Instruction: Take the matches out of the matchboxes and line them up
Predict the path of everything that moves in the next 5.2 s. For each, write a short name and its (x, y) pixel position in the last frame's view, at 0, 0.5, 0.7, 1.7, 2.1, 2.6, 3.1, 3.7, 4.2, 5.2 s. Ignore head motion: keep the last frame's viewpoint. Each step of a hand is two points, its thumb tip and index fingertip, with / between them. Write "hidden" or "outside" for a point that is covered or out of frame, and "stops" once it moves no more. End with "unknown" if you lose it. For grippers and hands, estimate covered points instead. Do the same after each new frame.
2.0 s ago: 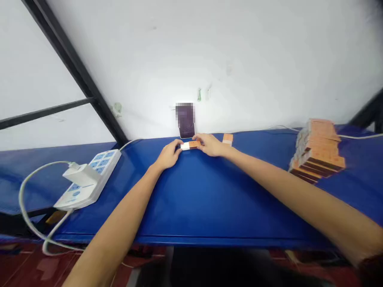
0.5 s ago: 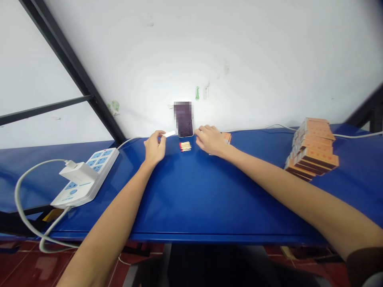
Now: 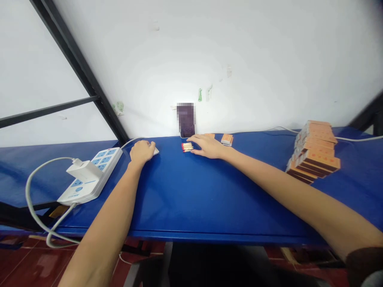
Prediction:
orange matchbox sleeve: hidden hidden hidden (200, 160) (198, 162) (198, 161) (179, 146) (188, 146) (193, 144) (193, 144)
left hand: (153, 144)/(152, 151) (166, 143)/(165, 143) (166, 144)/(166, 145) (205, 167)/(200, 157) (197, 169)/(202, 160) (193, 162)/(199, 162) (173, 140)/(176, 145) (191, 152)/(189, 146) (193, 155)/(191, 146) (182, 147)/(184, 146)
right hand: (191, 151)/(186, 143) (187, 152)/(182, 143) (187, 151)/(182, 143) (203, 140)/(195, 135) (194, 138)/(189, 140) (192, 137)/(191, 144) (192, 145)/(195, 144) (192, 146)/(195, 143) (196, 143)/(199, 140) (195, 143)/(196, 140)

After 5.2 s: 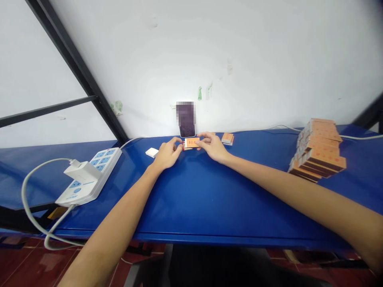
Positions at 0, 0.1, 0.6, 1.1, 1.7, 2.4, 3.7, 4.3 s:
orange matchbox sleeve: (193, 143) (194, 143) (191, 145) (191, 146) (192, 146) (200, 144) (211, 133) (210, 133)
right hand: (195, 142)/(196, 139) (194, 142)/(196, 138) (193, 147)/(192, 142) (196, 151)/(193, 142) (197, 150)/(195, 142) (204, 148)/(203, 141) (217, 136)/(217, 129) (219, 137)/(217, 132)

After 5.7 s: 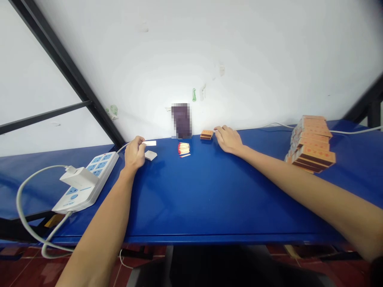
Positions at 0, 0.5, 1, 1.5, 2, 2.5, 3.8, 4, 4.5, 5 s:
white matchbox tray: (150, 143) (150, 148) (149, 152) (149, 152) (149, 152) (144, 153) (140, 153) stops
orange matchbox sleeve: hidden hidden hidden hidden hidden hidden (204, 147) (201, 149) (191, 148) (190, 148)
left hand: (143, 144)/(146, 144) (154, 142)/(153, 138) (182, 153)/(179, 146) (183, 160)/(187, 158) (183, 160)/(186, 156) (168, 149)/(170, 145) (167, 146)/(172, 148) (180, 152)/(185, 147) (190, 155)/(188, 145) (187, 153)/(187, 143)
right hand: (216, 132)/(214, 131) (214, 132)/(215, 135) (213, 133)/(214, 133) (213, 134)/(214, 133) (213, 134)/(214, 134) (211, 137)/(208, 138) (203, 151)/(201, 147) (201, 153)/(197, 151) (195, 153)/(192, 140) (194, 153)/(196, 148)

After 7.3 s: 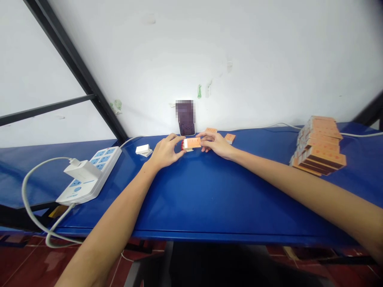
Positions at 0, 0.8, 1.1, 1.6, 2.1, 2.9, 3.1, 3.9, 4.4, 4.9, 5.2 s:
orange matchbox sleeve: (194, 143) (200, 145) (209, 131) stops
white matchbox tray: (186, 143) (188, 148) (187, 147) (187, 147) (178, 137) hidden hidden (155, 146) stops
orange matchbox sleeve: (230, 138) (230, 138) (230, 138) (230, 138) (230, 138) (230, 138) (226, 139) (206, 143) (193, 145) (193, 145) (199, 143)
white matchbox tray: hidden hidden hidden hidden hidden hidden hidden hidden (190, 147) (197, 145) (194, 144)
left hand: (185, 150)/(186, 140) (183, 154)/(183, 148) (182, 155)/(183, 149) (183, 152)/(182, 146) (174, 144)/(172, 139) (168, 145)/(169, 143) (170, 144)/(172, 144) (188, 153)/(187, 140) (188, 152)/(189, 137) (193, 153)/(195, 138) (191, 151)/(191, 139)
right hand: (199, 144)/(196, 138) (206, 150)/(202, 144) (214, 136)/(213, 130) (214, 131)/(213, 123) (196, 160)/(192, 162) (202, 141)/(196, 141) (212, 138)/(212, 127) (223, 150)/(222, 146) (189, 150)/(191, 137) (198, 145)/(194, 139) (204, 141)/(198, 138)

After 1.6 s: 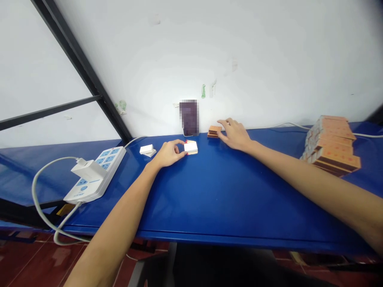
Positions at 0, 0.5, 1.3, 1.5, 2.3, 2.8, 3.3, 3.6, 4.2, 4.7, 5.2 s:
white matchbox tray: (191, 147) (181, 138) hidden hidden (159, 146) stops
orange matchbox sleeve: (234, 138) (234, 138) (234, 138) (230, 139) (210, 143) (197, 146) (197, 145) (203, 143) (201, 142) (197, 145) (201, 145)
white matchbox tray: hidden hidden hidden hidden hidden (194, 147) (201, 145) (198, 144) (191, 142) (188, 145) (192, 145)
left hand: (187, 153)/(186, 146) (178, 144)/(176, 139) (171, 145)/(173, 143) (174, 144)/(176, 144) (192, 153)/(191, 140) (192, 152)/(193, 137) (197, 153)/(199, 139) (195, 151)/(195, 139) (195, 145)/(196, 142) (185, 140)/(184, 152) (193, 147)/(192, 143)
right hand: (218, 131)/(217, 123) (200, 161)/(196, 162) (206, 141)/(200, 141) (216, 138)/(216, 127) (228, 150)/(226, 147) (193, 150)/(195, 137) (202, 146)/(198, 140) (208, 141)/(202, 138) (205, 140)/(199, 138) (198, 140)/(199, 141) (199, 139)/(200, 139)

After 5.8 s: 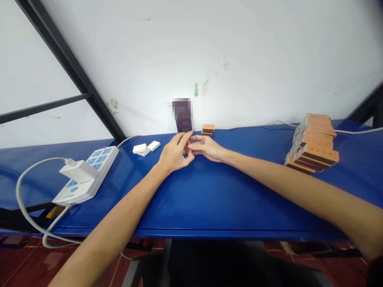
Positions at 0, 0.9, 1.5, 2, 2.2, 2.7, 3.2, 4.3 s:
orange matchbox sleeve: (189, 147) (188, 146) (189, 146) (191, 149) (196, 148) (218, 131) (217, 131) (220, 132)
left hand: (189, 151)/(194, 132) (182, 152)/(183, 142) (182, 153)/(183, 144) (178, 154)/(180, 147) (178, 156)/(180, 148) (178, 156)/(179, 148) (179, 155)/(180, 146) (151, 137)/(148, 142)
right hand: (188, 148)/(188, 143) (191, 151)/(184, 142) (192, 151)/(184, 142) (194, 154)/(187, 149) (201, 153)/(195, 148) (221, 134)/(218, 129) (219, 133)/(219, 132) (185, 158)/(192, 155)

